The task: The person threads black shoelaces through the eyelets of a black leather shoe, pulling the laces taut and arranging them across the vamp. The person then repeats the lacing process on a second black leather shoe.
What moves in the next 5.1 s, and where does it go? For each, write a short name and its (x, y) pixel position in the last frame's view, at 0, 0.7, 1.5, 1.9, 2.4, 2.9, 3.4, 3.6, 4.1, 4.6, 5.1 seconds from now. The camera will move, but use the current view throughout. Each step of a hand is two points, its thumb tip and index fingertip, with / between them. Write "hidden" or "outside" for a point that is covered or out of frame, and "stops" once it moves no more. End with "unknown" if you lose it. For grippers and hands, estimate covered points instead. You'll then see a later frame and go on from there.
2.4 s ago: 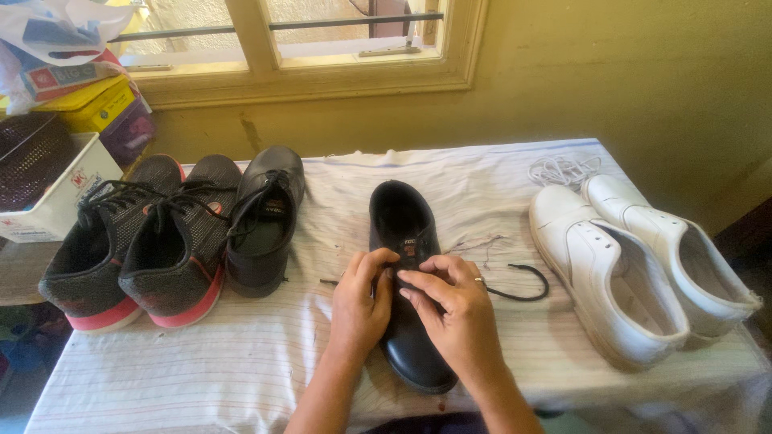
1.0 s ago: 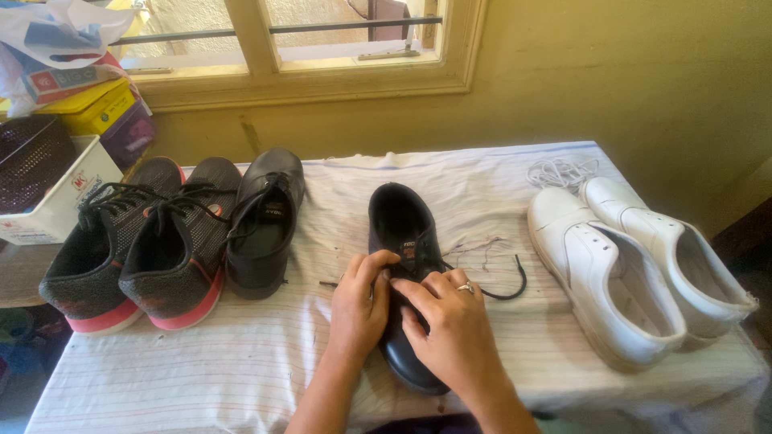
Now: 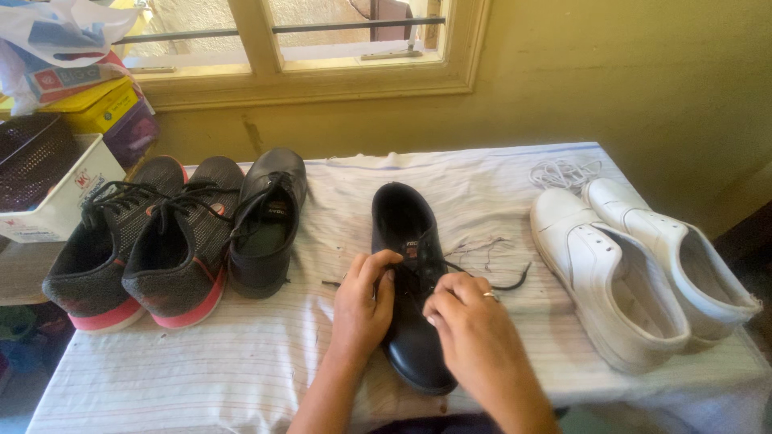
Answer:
black shoelace: (422, 283) (414, 280) (415, 274) (413, 278) (432, 299) (454, 293) (433, 296) (421, 284) (417, 284) (445, 282) (432, 290)
left hand: (388, 273)/(395, 256) (388, 272)/(394, 255) (408, 287)/(396, 257) (405, 281)/(398, 256) (394, 272)/(396, 257) stops
right hand: (432, 318)/(432, 314) (406, 305)/(409, 289) (417, 295)/(407, 273) (422, 293)/(414, 285) (463, 324)/(455, 319) (531, 328)/(521, 329) (466, 315)/(449, 313) (417, 324)/(419, 304) (415, 315)/(416, 296) (507, 293)/(480, 289) (448, 311)/(450, 307)

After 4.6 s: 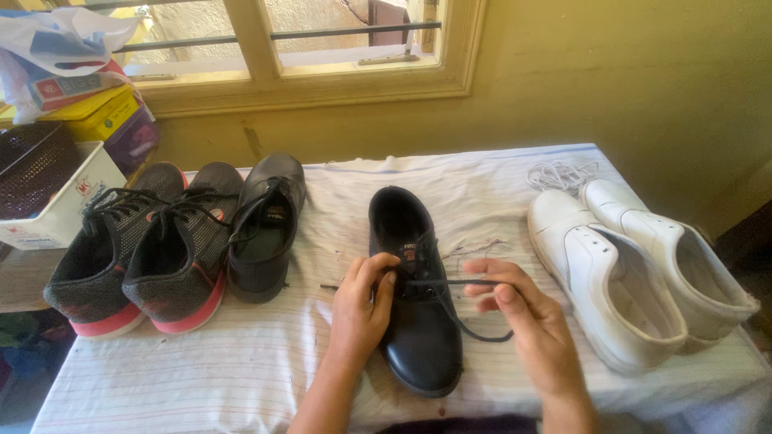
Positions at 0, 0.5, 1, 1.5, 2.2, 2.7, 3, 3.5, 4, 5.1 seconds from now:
black shoelace: (440, 283) (428, 291) (419, 290) (422, 291) (415, 293) (413, 303) (413, 301) (412, 293) (420, 293) (438, 321)
left hand: (391, 275)/(392, 260) (391, 275)/(392, 260) (390, 275)/(391, 259) (390, 275)/(391, 259) (390, 275)/(391, 259) (389, 275)/(393, 260) (390, 275)/(391, 260) (397, 271)/(389, 269) (399, 278)/(410, 255) (390, 275)/(406, 264)
right hand: (502, 293)/(476, 290) (444, 312)/(447, 308) (426, 307)/(427, 296) (431, 307)/(433, 300) (412, 313)/(421, 294) (420, 327)/(418, 320) (416, 322)/(416, 313) (421, 308)/(413, 295) (421, 310)/(419, 300) (491, 366)/(497, 378)

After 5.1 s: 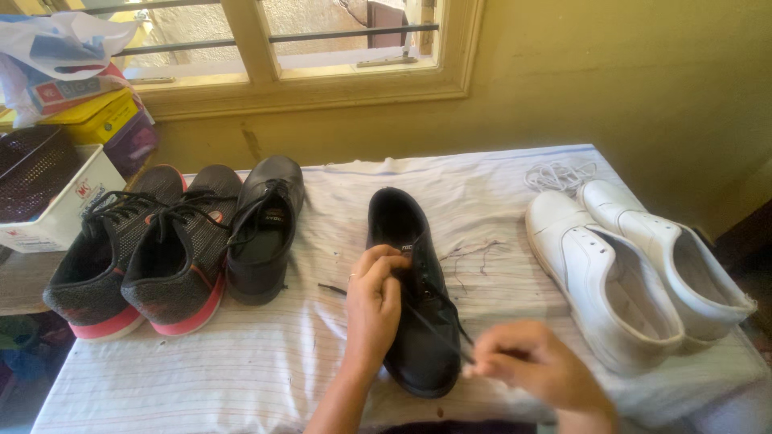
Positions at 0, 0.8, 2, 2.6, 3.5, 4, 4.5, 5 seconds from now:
black shoelace: (434, 323) (420, 300) (421, 284) (411, 286) (411, 280) (410, 283) (405, 274) (471, 281)
left hand: (387, 277)/(403, 267) (389, 274)/(395, 266) (364, 267)/(371, 254) (390, 288)/(383, 290) (410, 287)/(390, 260) (390, 271)/(378, 272) (385, 274)/(369, 246) (384, 275)/(383, 254)
right hand: (488, 368)/(494, 380) (441, 303)/(444, 285) (450, 278)/(448, 270) (419, 305)/(421, 273) (431, 296)/(431, 272) (423, 295)/(428, 270) (418, 261)/(411, 260) (711, 271)/(677, 281)

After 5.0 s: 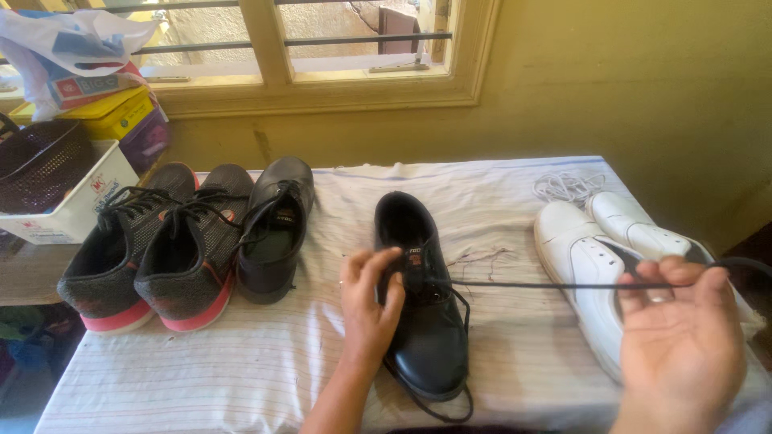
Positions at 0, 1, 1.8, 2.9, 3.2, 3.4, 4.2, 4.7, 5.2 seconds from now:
black shoelace: (482, 285) (432, 293) (445, 283) (437, 291) (438, 290) (435, 291) (427, 313) (426, 305) (430, 305)
left hand: (396, 275)/(396, 254) (419, 299)/(417, 269) (413, 254)/(410, 252) (425, 299)/(422, 283) (426, 300)/(422, 288) (422, 304)/(422, 294) (390, 352)/(396, 360) (437, 328)/(417, 326) (363, 304)/(397, 325)
right hand: (725, 282)/(690, 292) (452, 293)/(450, 272) (489, 279)/(472, 274) (448, 311)/(452, 287) stops

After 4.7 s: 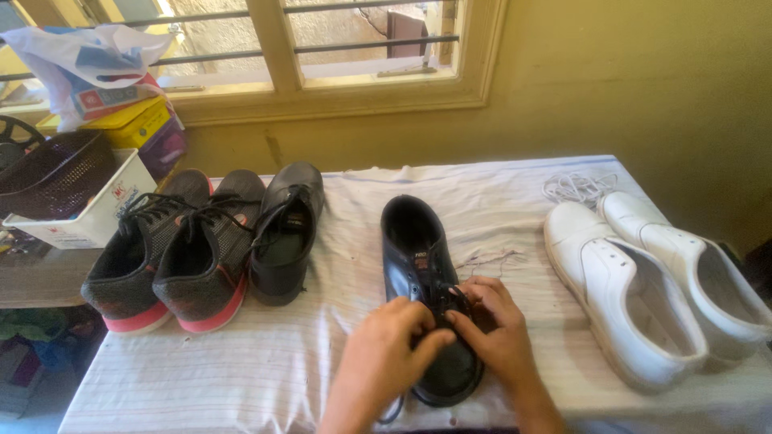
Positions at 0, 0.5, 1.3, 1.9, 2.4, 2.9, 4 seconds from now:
black shoelace: (428, 309) (428, 308) (468, 290) (600, 293) (543, 332) (553, 301) (523, 312)
left hand: (439, 332)/(419, 330) (362, 308)/(396, 328) (430, 301)/(425, 276) (425, 303)/(424, 289) (406, 306)/(421, 287) (405, 293)/(413, 288) (399, 299)/(415, 291)
right hand: (450, 317)/(457, 291) (449, 317)/(456, 290) (496, 294)/(481, 291) outside/(756, 330) (469, 308)/(474, 284) (593, 290)/(560, 270) (455, 295)/(460, 284)

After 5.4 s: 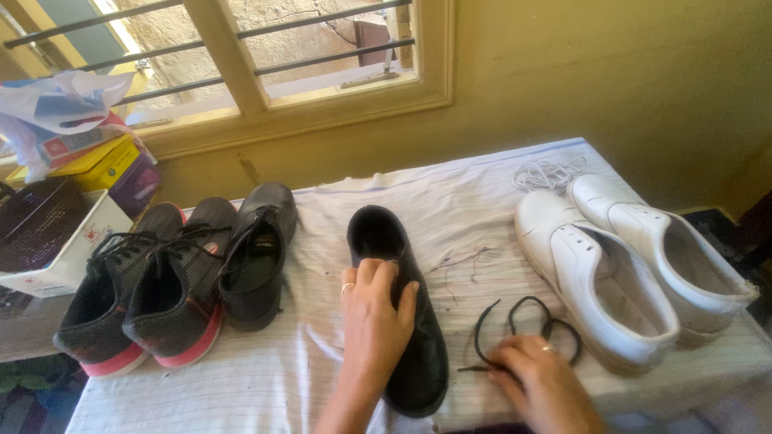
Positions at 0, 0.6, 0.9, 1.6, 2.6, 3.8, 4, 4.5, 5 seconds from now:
black leather shoe: (399, 310) (457, 275) (494, 276) (513, 276) (510, 266) (489, 265) stops
black shoelace: (528, 332) (542, 364) (558, 355) (550, 360) (578, 316) (514, 342) (478, 308) (444, 305) (509, 174)
white shoe without laces: (590, 278) (590, 278) (590, 278) (590, 278) (571, 245) (555, 258) stops
left hand: (412, 285)/(397, 271) (430, 257)/(441, 238) (452, 250)/(466, 243) (479, 254)/(484, 226) (483, 267)/(486, 225) (502, 384)/(510, 364) (450, 324)/(452, 321) (434, 306)/(449, 287) (422, 306)/(407, 264)
right hand: (492, 374)/(490, 353) (563, 370)/(551, 350) (576, 350)/(569, 326) (561, 355)/(570, 325) (588, 316)/(604, 295) (530, 285)/(496, 280) (489, 285)/(469, 270) (458, 295)/(428, 270) (522, 155)/(524, 118)

